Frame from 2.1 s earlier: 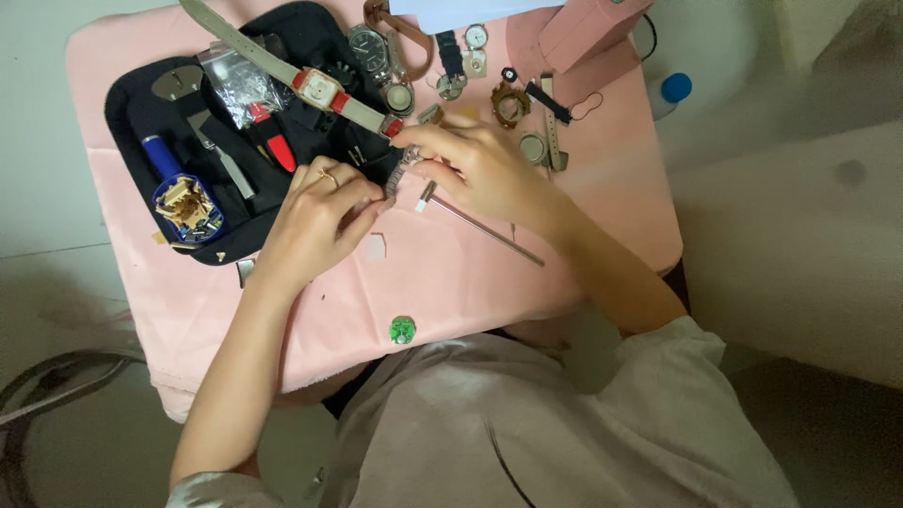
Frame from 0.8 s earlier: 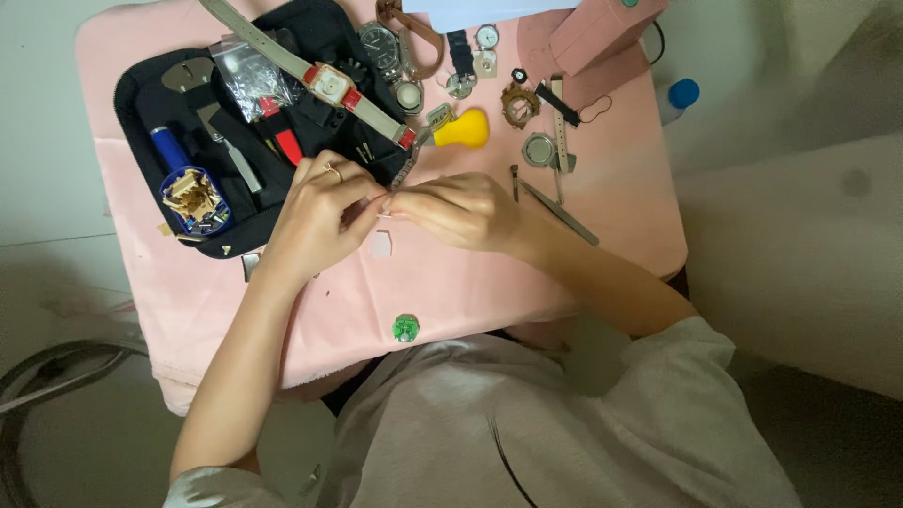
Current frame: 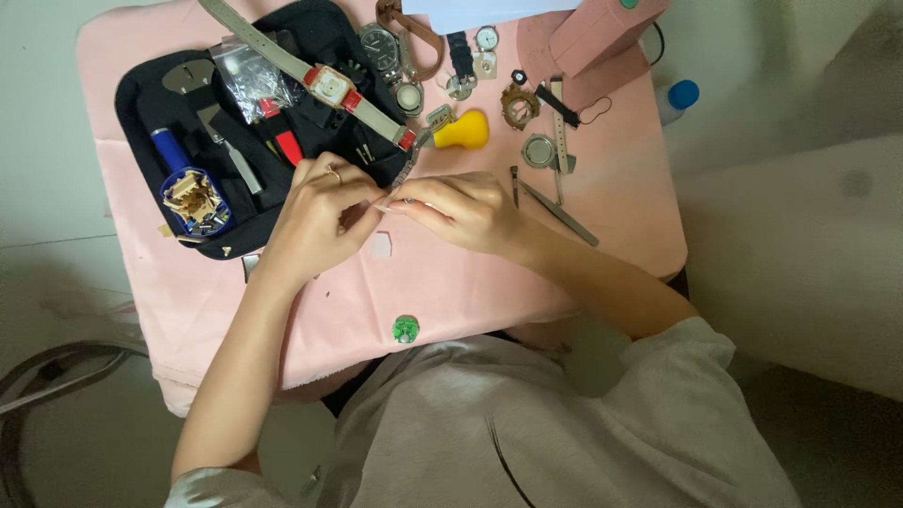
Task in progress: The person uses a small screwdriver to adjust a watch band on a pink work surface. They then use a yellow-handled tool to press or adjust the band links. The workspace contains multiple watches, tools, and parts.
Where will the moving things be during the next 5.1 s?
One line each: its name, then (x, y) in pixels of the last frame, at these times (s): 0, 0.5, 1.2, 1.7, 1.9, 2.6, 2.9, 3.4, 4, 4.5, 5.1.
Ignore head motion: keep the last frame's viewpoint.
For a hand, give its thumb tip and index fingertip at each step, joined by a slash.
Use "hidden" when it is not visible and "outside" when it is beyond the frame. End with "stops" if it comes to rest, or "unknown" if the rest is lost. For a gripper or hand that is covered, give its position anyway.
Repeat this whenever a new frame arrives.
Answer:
silver metal link watch band: (402, 175) (403, 174) (403, 173) (400, 179) (400, 179) (401, 179) (399, 180) (411, 156) (418, 148) stops
yellow-handled pry tool: (460, 131) (460, 131) (460, 131) (454, 134) (460, 133) (427, 199) (421, 204) (402, 216) (400, 215) (389, 218) (429, 185)
left hand: (382, 202)/(380, 211) (392, 224)/(386, 209) (392, 211)/(386, 206) (390, 207)/(385, 207) (386, 204)/(379, 212) (387, 211)/(385, 205) (378, 212)/(383, 210) (382, 215)/(381, 216) (392, 222)/(390, 185) (401, 221)/(383, 208) (377, 218)/(394, 184)
right hand: (390, 198)/(393, 198) (395, 196)/(394, 195) (393, 195)/(395, 195) (451, 132)/(448, 124) (454, 153)/(474, 109) (427, 218)/(408, 184) (422, 225)/(407, 190) (390, 228)/(390, 198) (383, 219)/(389, 190) (376, 220)/(375, 187) (413, 203)/(401, 169)

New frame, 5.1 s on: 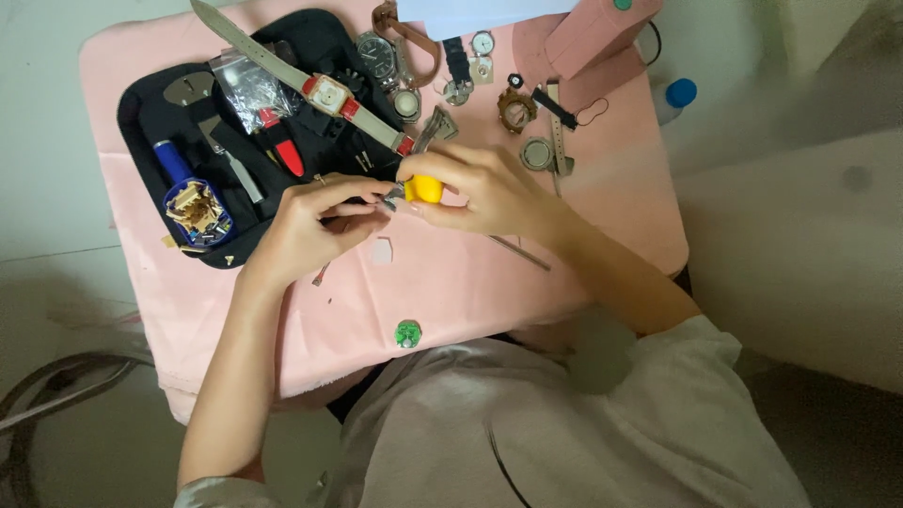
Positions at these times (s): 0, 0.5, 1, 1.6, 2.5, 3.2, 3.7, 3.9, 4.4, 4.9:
silver metal link watch band: (418, 150) (398, 192) (415, 155) (417, 155) (416, 161) (409, 174) (411, 169) (415, 160) stops
yellow-handled pry tool: (422, 189) (421, 194) (418, 203) (414, 212) (413, 206) (408, 231) (400, 233) (392, 232) (402, 230) (410, 213)
left hand: (374, 223)/(390, 189) (392, 215)/(375, 200) (390, 208)/(388, 202) (380, 221)/(391, 208) (378, 227)/(389, 214) (382, 222)/(386, 212) (380, 226)/(379, 218) (384, 232)/(380, 223) (379, 220)/(376, 217) (382, 217)/(378, 216)
right hand: (410, 207)/(397, 174) (404, 213)/(398, 185) (398, 224)/(400, 194) (397, 235)/(394, 202) (398, 229)/(392, 196) (388, 242)/(384, 212) (379, 240)/(380, 213) (374, 240)/(376, 216) (382, 245)/(380, 222) (390, 226)/(382, 203)

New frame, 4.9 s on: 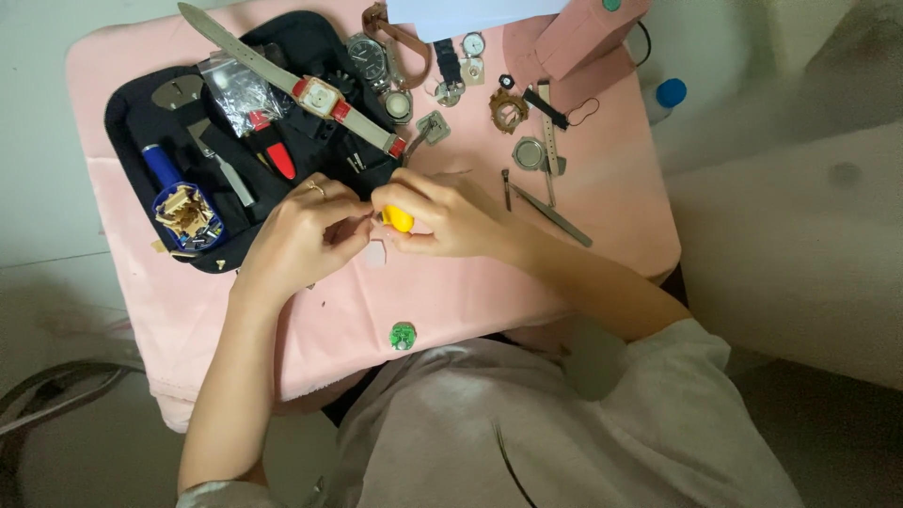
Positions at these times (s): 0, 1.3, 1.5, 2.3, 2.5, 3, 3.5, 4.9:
yellow-handled pry tool: (398, 217) (381, 238) (385, 236) (392, 236) (394, 232) (396, 224) (404, 217) (405, 211)
left hand: (371, 221)/(367, 221) (359, 226)/(361, 230) (360, 224)/(363, 228) (375, 228)/(384, 221) (367, 229)/(384, 220) (365, 217)/(379, 210) (366, 214)/(383, 205) (371, 221)/(385, 201)
right hand: (379, 230)/(370, 208) (366, 231)/(366, 217) (367, 231)/(366, 212) (376, 232)/(376, 217) (379, 234)/(381, 218) (378, 229)/(379, 212) (387, 228)/(379, 209) (393, 217)/(376, 203)

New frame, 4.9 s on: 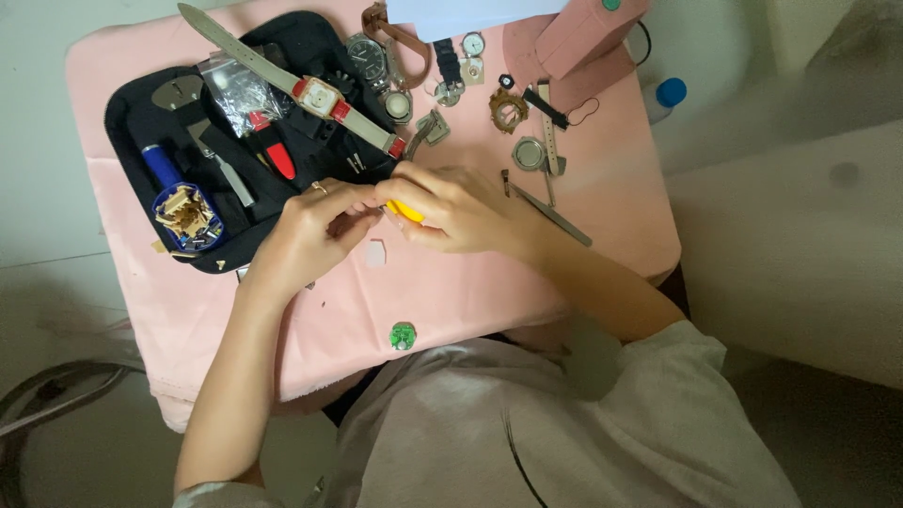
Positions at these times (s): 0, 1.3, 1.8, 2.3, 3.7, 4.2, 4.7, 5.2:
silver metal link watch band: (409, 152) (406, 168) (406, 169) hidden (392, 214) (394, 239) (394, 237) (385, 224)
yellow-handled pry tool: (405, 210) hidden hidden (348, 180) (324, 186) (362, 233) (375, 273) (377, 305)
left hand: (370, 220)/(385, 200) (372, 219)/(371, 204) (356, 233)/(349, 143) (355, 206)/(337, 133) (338, 203)/(328, 156) (376, 255)/(376, 219) (382, 280)/(389, 254) (375, 304)/(390, 298)
right hand: (393, 215)/(376, 202) (378, 221)/(358, 212) (346, 218)/(326, 194) (335, 197)/(346, 166) (397, 234)/(380, 226) (389, 220)/(379, 216) (393, 220)/(375, 212) (409, 231)/(383, 231)

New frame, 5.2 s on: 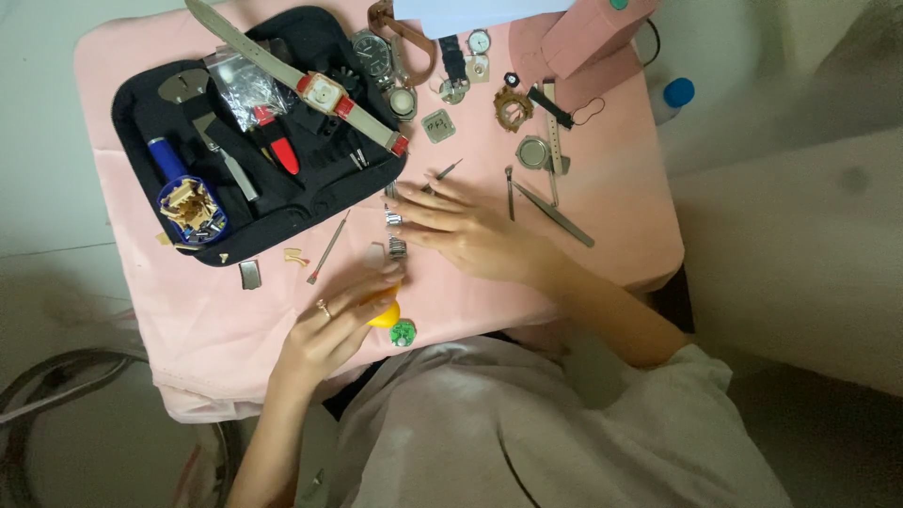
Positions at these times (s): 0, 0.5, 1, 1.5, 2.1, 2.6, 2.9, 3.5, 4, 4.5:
yellow-handled pry tool: (385, 306) (388, 305) (391, 301) (399, 288) (396, 271) (388, 258) (391, 262) (402, 285) stops
small watchmaker's hammer: (514, 254) (514, 254) (514, 254) (514, 254) (514, 254) (476, 230) (479, 227) (481, 244) (458, 314) (459, 307)
left hand: (383, 305)/(397, 300) (381, 304)/(394, 298) (380, 301)/(394, 293) (389, 294)/(412, 281) (385, 273)/(405, 260) (385, 264)/(400, 249) (384, 268)/(402, 254) (391, 279)/(403, 276) stops
right hand: (418, 232)/(391, 232) (417, 238)/(390, 236) (417, 239)/(390, 235) (420, 239)/(394, 236) (458, 212)/(428, 204) (498, 257)/(504, 243) (510, 254)/(500, 237) (530, 269)/(528, 268) (512, 322)/(510, 320) (515, 316)/(521, 328)

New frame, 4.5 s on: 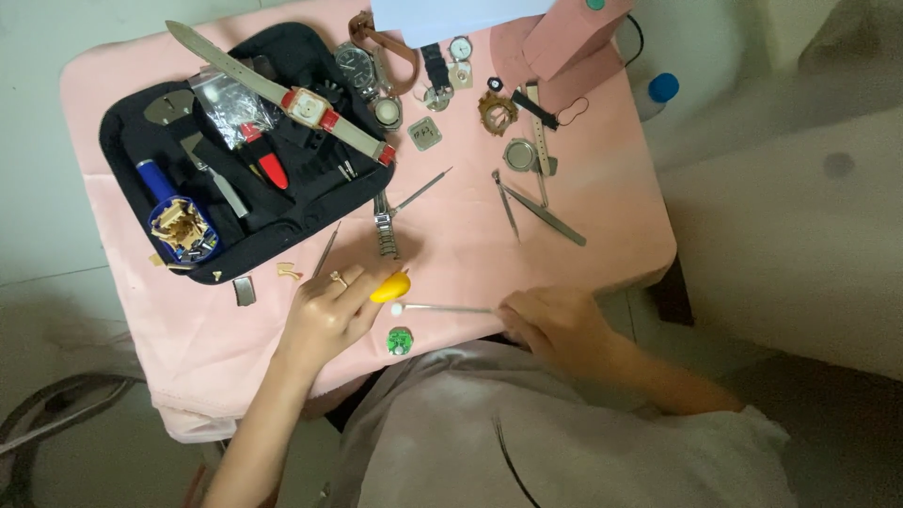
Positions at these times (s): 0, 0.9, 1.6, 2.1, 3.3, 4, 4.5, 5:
yellow-handled pry tool: (391, 286) (391, 284) (389, 284) (389, 282) (395, 285) (386, 278) (415, 281) (436, 273)
small watchmaker's hammer: (446, 308) (447, 303) (448, 302) (447, 305) (494, 261) stops
left hand: (376, 280)/(388, 283) (374, 278)/(386, 281) (378, 276)/(389, 277) (376, 276)/(386, 279) (392, 283)/(391, 267) (380, 283)/(378, 249) (411, 293)/(406, 249) (419, 291)/(413, 246)
right hand: (502, 314)/(510, 325) (504, 316)/(509, 326) (503, 314)/(506, 331) (499, 300)/(528, 333) (391, 301)/(389, 278) (376, 285)/(372, 267) (403, 285)/(401, 276) (429, 282)/(421, 275)

